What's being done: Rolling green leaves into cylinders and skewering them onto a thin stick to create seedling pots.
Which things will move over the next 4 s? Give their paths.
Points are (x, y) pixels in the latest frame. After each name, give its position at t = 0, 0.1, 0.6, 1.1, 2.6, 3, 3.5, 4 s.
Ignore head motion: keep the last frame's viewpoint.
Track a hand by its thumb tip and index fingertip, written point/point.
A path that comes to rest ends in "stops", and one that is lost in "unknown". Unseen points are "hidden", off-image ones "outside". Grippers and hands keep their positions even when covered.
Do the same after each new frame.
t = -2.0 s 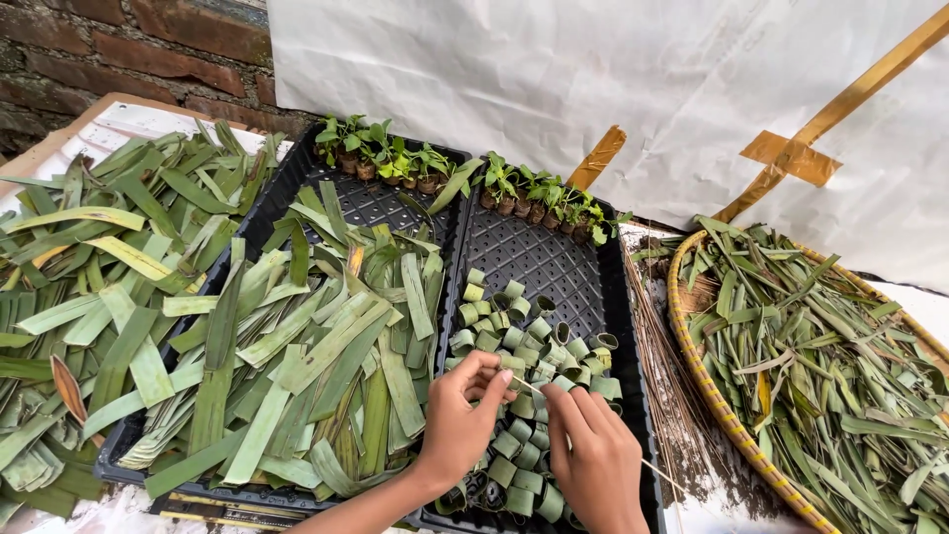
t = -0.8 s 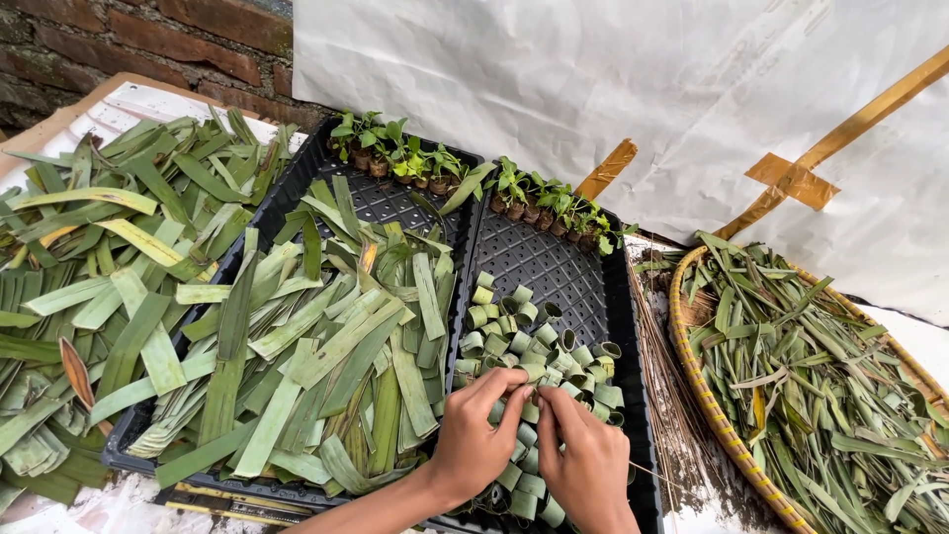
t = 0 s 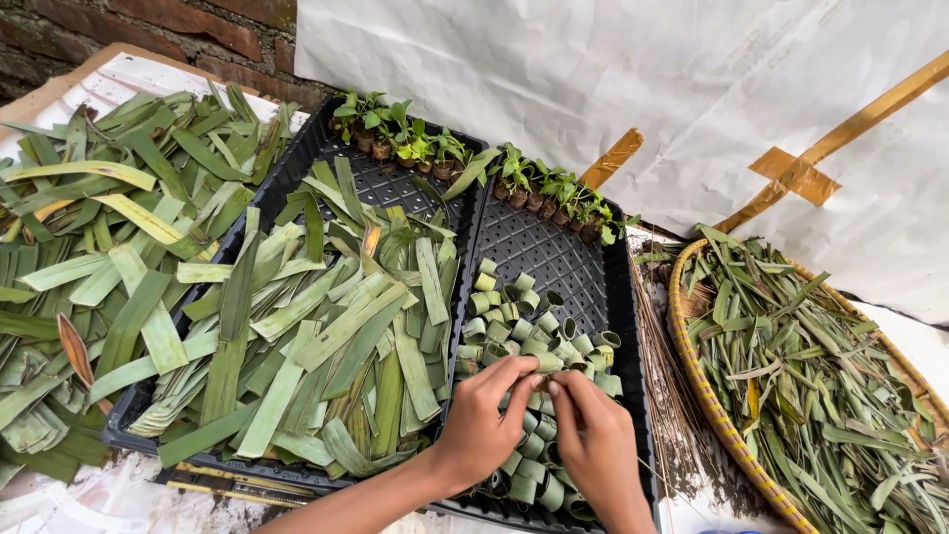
thin wooden stick: (611, 438) (613, 437) (624, 436) (620, 457) (627, 452) (625, 453) (630, 439) (630, 443)
rolled green leaf cylinder: (546, 363) (548, 370) (544, 389) (542, 394) (528, 386) (532, 386) (533, 385) (539, 377)
left hand: (534, 378)/(541, 372) (535, 376)/(541, 371) (538, 381)/(550, 391) (534, 383)/(544, 396) (524, 376)/(532, 387) (527, 378)/(537, 389) (525, 375)/(535, 385) (534, 381)/(536, 380)
right hand: (554, 389)/(552, 397) (566, 392)/(562, 405) (565, 402)/(559, 406) (555, 403)/(551, 419) (553, 400)/(544, 398) (549, 399)/(543, 400) (556, 391)/(551, 395) (556, 389)/(553, 397)

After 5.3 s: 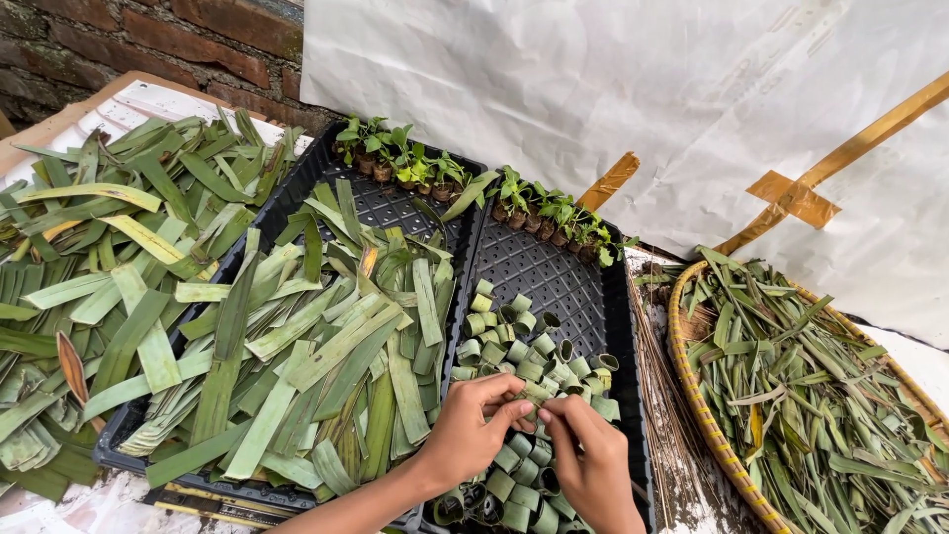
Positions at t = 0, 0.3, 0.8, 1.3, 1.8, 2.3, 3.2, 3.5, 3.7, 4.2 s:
thin wooden stick: (629, 481) (635, 490) (637, 476) (586, 448) (538, 421) (629, 384) (641, 392) (761, 436) (741, 406) (707, 438)
left hand: (533, 408)/(536, 412) (532, 405)/(539, 415) (533, 409)/(534, 421) (530, 414)/(530, 416) (532, 399)/(526, 410) (530, 399)/(528, 407) (509, 410)/(523, 401) (477, 440)/(489, 435) (467, 453)/(480, 448) (436, 432)/(447, 428)
right hand: (549, 415)/(543, 420) (542, 412)/(539, 428) (543, 419)/(555, 445) (551, 433)/(554, 426) (535, 441)/(538, 440) (630, 406)/(621, 403) (648, 422)/(641, 400) (636, 428)/(629, 420) (631, 431)/(623, 412) (607, 451)/(605, 420)

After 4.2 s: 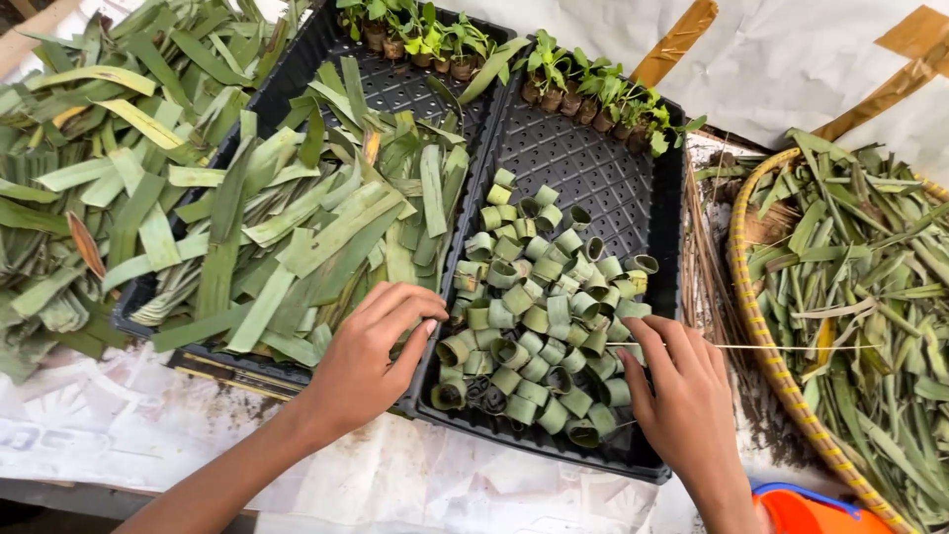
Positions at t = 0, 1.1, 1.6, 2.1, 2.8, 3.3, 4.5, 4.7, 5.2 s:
thin wooden stick: (744, 347) (695, 327) (708, 329) (688, 325) (682, 332) (705, 341) (734, 350) (766, 353) (781, 350)
green leaf strip: hidden hidden hidden hidden (443, 253) (425, 297) (505, 337) (522, 367) (562, 359)
right hand: (622, 355)/(624, 323) (459, 334)/(460, 310) (463, 335)/(464, 315) (405, 331)/(414, 306) (498, 296)/(489, 304) (463, 316)/(455, 306) (533, 319)/(530, 321) (576, 331)/(568, 320) (598, 340)/(590, 334)

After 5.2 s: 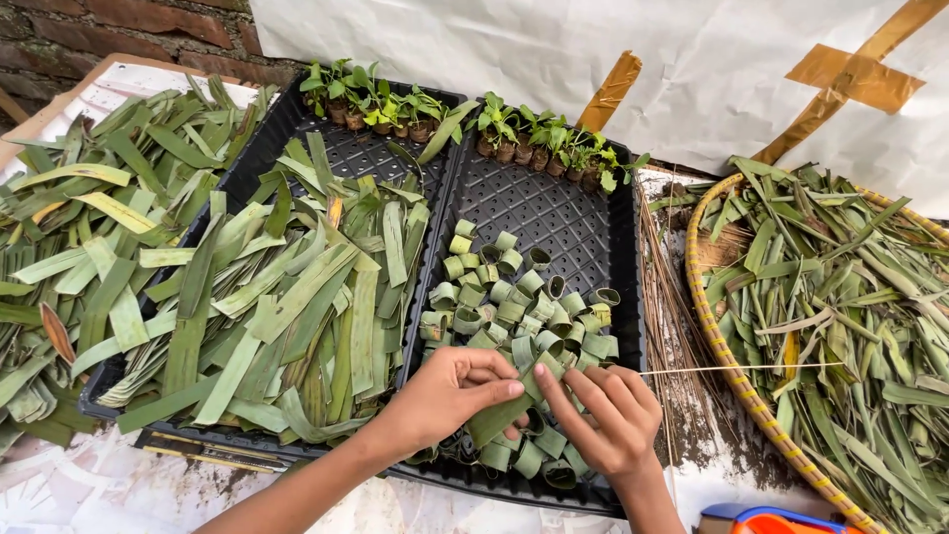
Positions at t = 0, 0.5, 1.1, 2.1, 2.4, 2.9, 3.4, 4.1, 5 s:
thin wooden stick: (715, 368) (693, 370) (678, 369) (669, 373) (673, 372) (694, 370) (705, 373) (668, 398) (579, 406)
green leaf strip: (516, 398) (523, 383) (496, 348) (501, 324) (504, 323) (532, 317) (514, 314) (509, 320) (507, 311)
left hand: (524, 389)/(526, 396) (522, 346)/(538, 355) (503, 344)/(513, 332) (488, 328)/(507, 306) (493, 328)/(506, 301) (522, 343)/(523, 319) (507, 331)/(513, 321) (507, 335)/(513, 330) (503, 326)/(505, 320)
right hand: (548, 375)/(539, 370) (541, 363)/(527, 352) (510, 339)/(510, 313) (498, 344)/(512, 346) (506, 336)/(509, 346) (534, 330)/(535, 341) (600, 379)/(601, 364) (616, 383)/(608, 373) (538, 342)/(533, 329)

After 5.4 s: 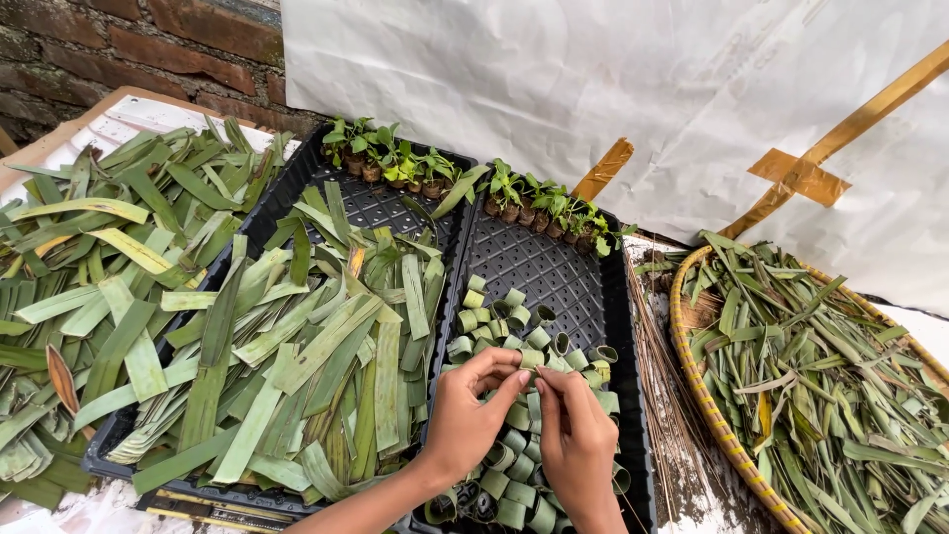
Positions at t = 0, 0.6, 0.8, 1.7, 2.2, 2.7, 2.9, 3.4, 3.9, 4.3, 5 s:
thin wooden stick: (596, 455) (598, 456) (595, 443) (561, 394) (545, 370) (586, 422) (590, 424) (591, 425) (608, 417) (612, 414) (605, 432)
green leaf strip: (532, 359) (525, 350) (523, 351) (531, 364) (512, 342) (514, 349) (517, 352) (521, 361) (523, 365) (521, 367) (516, 373)
left hand: (528, 376)/(530, 367) (517, 364)/(522, 356) (516, 364)/(519, 358) (519, 374)/(520, 365) (506, 357)/(508, 349) (509, 362)/(509, 359) (513, 368)/(512, 362) (515, 377)/(516, 377) (512, 364)/(521, 356) (513, 365)/(523, 365) (509, 371)/(518, 366)
right hand: (544, 387)/(538, 381) (537, 385)/(528, 385) (535, 383)/(527, 379) (541, 382)/(522, 368) (555, 367)/(534, 366) (528, 383)/(521, 384) (529, 384)/(522, 387) (530, 386)/(530, 406) (538, 380)/(539, 392) (538, 381)/(539, 393) (527, 383)/(529, 401)

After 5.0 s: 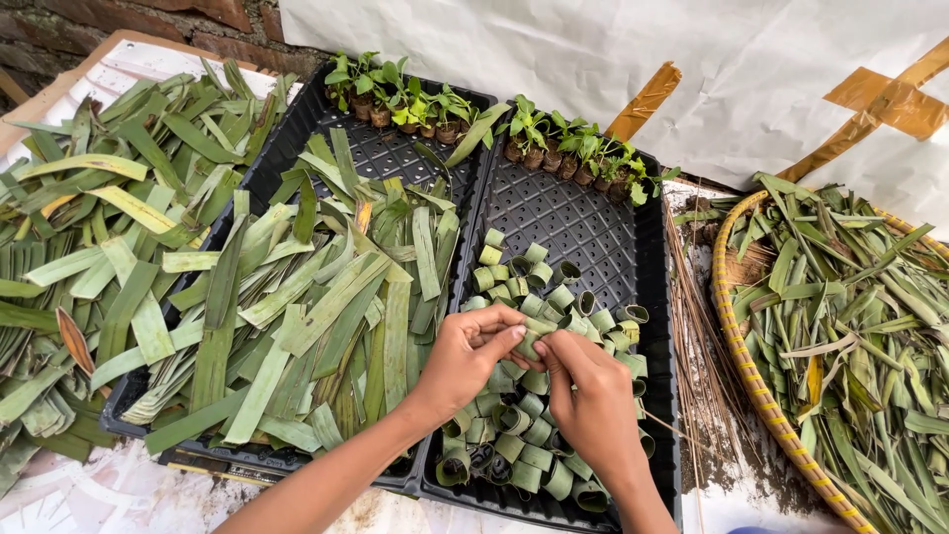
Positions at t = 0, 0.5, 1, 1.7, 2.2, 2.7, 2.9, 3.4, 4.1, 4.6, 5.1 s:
thin wooden stick: (630, 403) (638, 394) (657, 393) (577, 343) (635, 327) (690, 312) (653, 326) (598, 345) (587, 350) (632, 343) (686, 327)
green leaf strip: (534, 338) (537, 333) (521, 314) (523, 306) hidden hidden hidden hidden hidden hidden hidden
dark green leaf strip: hidden hidden hidden hidden hidden hidden hidden hidden hidden (526, 400) (568, 334)
left hand: (526, 335)/(536, 330) (534, 341)/(539, 342) (523, 329)/(525, 331) (518, 322)/(522, 316) (531, 358)/(534, 359) (511, 375)/(539, 388) (438, 399)/(475, 393) (351, 415)/(389, 401) (363, 414)/(392, 396) (477, 392)/(497, 354) (576, 342)/(571, 333)
right hand: (546, 349)/(548, 368) (542, 349)/(538, 362) (543, 353)/(552, 334) (590, 348)/(585, 348) (659, 344)/(639, 350) (593, 361)/(584, 330) (544, 377)/(529, 350) (414, 418)/(421, 380) (417, 412)/(423, 407) (570, 447)/(565, 437) (635, 397)/(615, 383)

